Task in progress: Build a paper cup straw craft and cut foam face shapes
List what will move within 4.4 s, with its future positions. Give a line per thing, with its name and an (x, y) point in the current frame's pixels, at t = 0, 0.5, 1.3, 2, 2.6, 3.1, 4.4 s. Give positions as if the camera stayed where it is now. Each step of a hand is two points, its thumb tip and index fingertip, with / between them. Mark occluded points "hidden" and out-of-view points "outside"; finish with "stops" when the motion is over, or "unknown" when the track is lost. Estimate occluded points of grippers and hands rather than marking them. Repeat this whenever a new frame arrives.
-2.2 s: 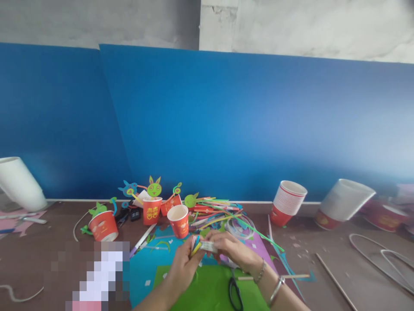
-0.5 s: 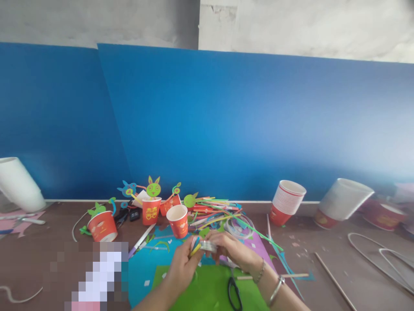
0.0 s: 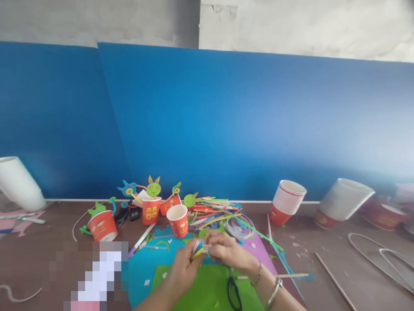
bundle of colored straws: (198, 251) (193, 246) (187, 241) (193, 243) (189, 240) (191, 240) (192, 242)
clear tape roll: (208, 248) (195, 229) (202, 233) (206, 239) (205, 239) (205, 241) (205, 243)
right hand: (208, 250)/(216, 261) (207, 244)/(203, 239) (208, 246)/(205, 242) stops

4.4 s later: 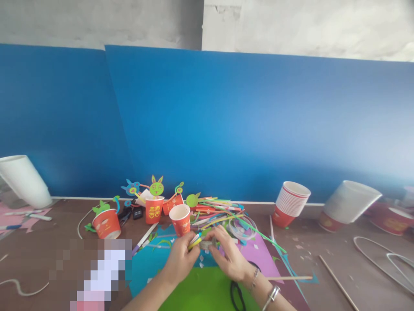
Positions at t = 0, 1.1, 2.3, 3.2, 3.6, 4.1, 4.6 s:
bundle of colored straws: (195, 242) (192, 248) (196, 258) (197, 249) (198, 248) (196, 241) (198, 241)
left hand: (199, 243)/(196, 249) (200, 232)/(202, 236) (208, 241)/(208, 253) (210, 239)/(208, 244) (206, 238)/(205, 252) (203, 235)/(202, 246) (205, 239)/(206, 247)
right hand: (211, 246)/(207, 244) (214, 232)/(208, 233) (209, 235)/(204, 238) (208, 237)/(202, 235) (208, 238)/(202, 239) (209, 239)/(205, 245) (208, 238)/(204, 246)

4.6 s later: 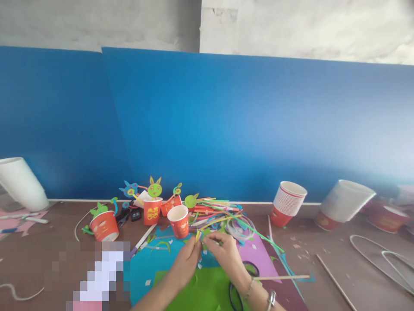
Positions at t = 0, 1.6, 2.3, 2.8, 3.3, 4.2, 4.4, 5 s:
bundle of colored straws: (197, 242) (202, 246) (203, 254) (203, 248) (205, 252) (210, 269) (207, 263) (196, 243)
clear tape roll: hidden (213, 254) (214, 261) (213, 257) (216, 265) (210, 245) stops
left hand: (203, 240)/(204, 247) (206, 243)/(206, 259) (209, 248)/(209, 267) (208, 244)/(205, 260) (208, 247)/(207, 264) (215, 269)/(210, 290) (213, 264)/(207, 284) (203, 240)/(198, 257)
right hand: (206, 239)/(203, 247) (212, 250)/(203, 243) (211, 249)/(208, 248) (212, 241)/(207, 238) (216, 262)/(207, 263) (214, 244)/(201, 233) (213, 242)/(198, 237) (208, 253)/(198, 233)

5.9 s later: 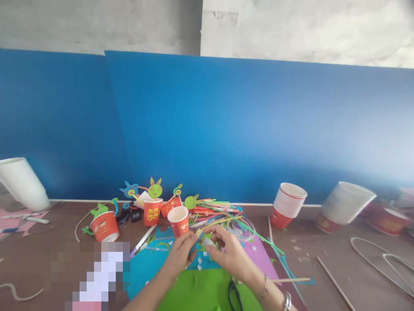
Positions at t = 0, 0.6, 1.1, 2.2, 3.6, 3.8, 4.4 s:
bundle of colored straws: (197, 238) (200, 241) (212, 273) (191, 231) (203, 265) stops
clear tape roll: (210, 244) (207, 251) hidden (214, 246) (207, 245) (205, 239) (204, 236)
left hand: (200, 234)/(196, 243) (204, 237)/(199, 251) (219, 268)/(208, 282) (194, 228)/(194, 233) (212, 255)/(205, 263) (214, 260)/(205, 268) (215, 264)/(212, 271)
right hand: (210, 247)/(204, 236) (213, 260)/(202, 234) unknown

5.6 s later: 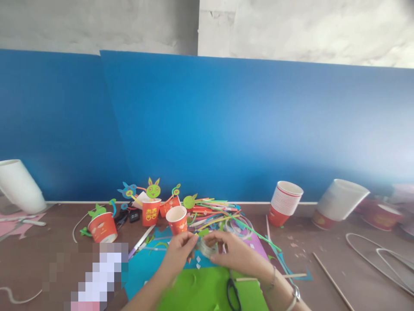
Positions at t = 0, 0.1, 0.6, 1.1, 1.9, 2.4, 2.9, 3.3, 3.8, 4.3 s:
bundle of colored straws: (194, 240) (194, 238) (199, 241) (196, 238) (197, 243) (199, 246) (199, 249) (200, 248) (200, 247) (190, 241)
clear tape roll: (208, 247) (204, 249) (205, 256) (201, 254) (204, 260) (204, 267) (206, 266) (206, 266) (204, 276) (192, 260)
black-handled scissors: (233, 289) (233, 289) (236, 272) (241, 267) (231, 261) (230, 264) (229, 266) (228, 266) (229, 268) (227, 249)
left hand: (201, 234)/(198, 246) (201, 237)/(197, 246) (205, 243)/(206, 248) (200, 239)/(203, 241) (206, 244)/(208, 249) (209, 249)/(210, 253) (209, 252)/(211, 257) (210, 253)/(211, 257) (211, 252)/(210, 257) (205, 227)/(203, 228)
right hand: (215, 257)/(204, 240) (221, 250)/(213, 240) (249, 282)/(231, 259) (253, 275)/(236, 260) (243, 269)/(225, 261) (242, 273)/(231, 273) (240, 274)/(228, 272) (238, 275)/(226, 270) (238, 278)/(228, 278) (234, 258)/(227, 244)

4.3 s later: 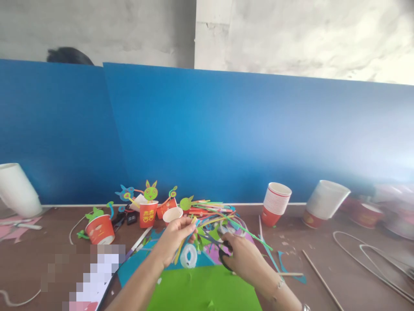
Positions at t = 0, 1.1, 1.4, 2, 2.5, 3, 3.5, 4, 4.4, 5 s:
bundle of colored straws: (185, 239) (205, 250) (207, 242) (209, 243) (211, 243) (221, 255) (217, 234) (213, 254) (211, 246) (197, 237)
black-handled scissors: (221, 248) (219, 272) stops
left hand: (200, 225)/(198, 227) (207, 230)/(203, 229) (209, 234)/(204, 226) (210, 240)/(206, 237) (211, 247)/(208, 240) (212, 247)/(214, 249) (198, 229)/(202, 221) (209, 234)/(209, 246) (216, 244)/(215, 241) (206, 228)/(201, 233)
right hand: (228, 257)/(222, 243) (202, 237)/(206, 246) (205, 231)/(207, 237) (211, 223)/(211, 217) (212, 222)/(216, 233) (210, 229)/(219, 239) (225, 212)/(221, 216) (207, 230)/(210, 239) (212, 222)/(215, 233) (214, 243)/(212, 245)

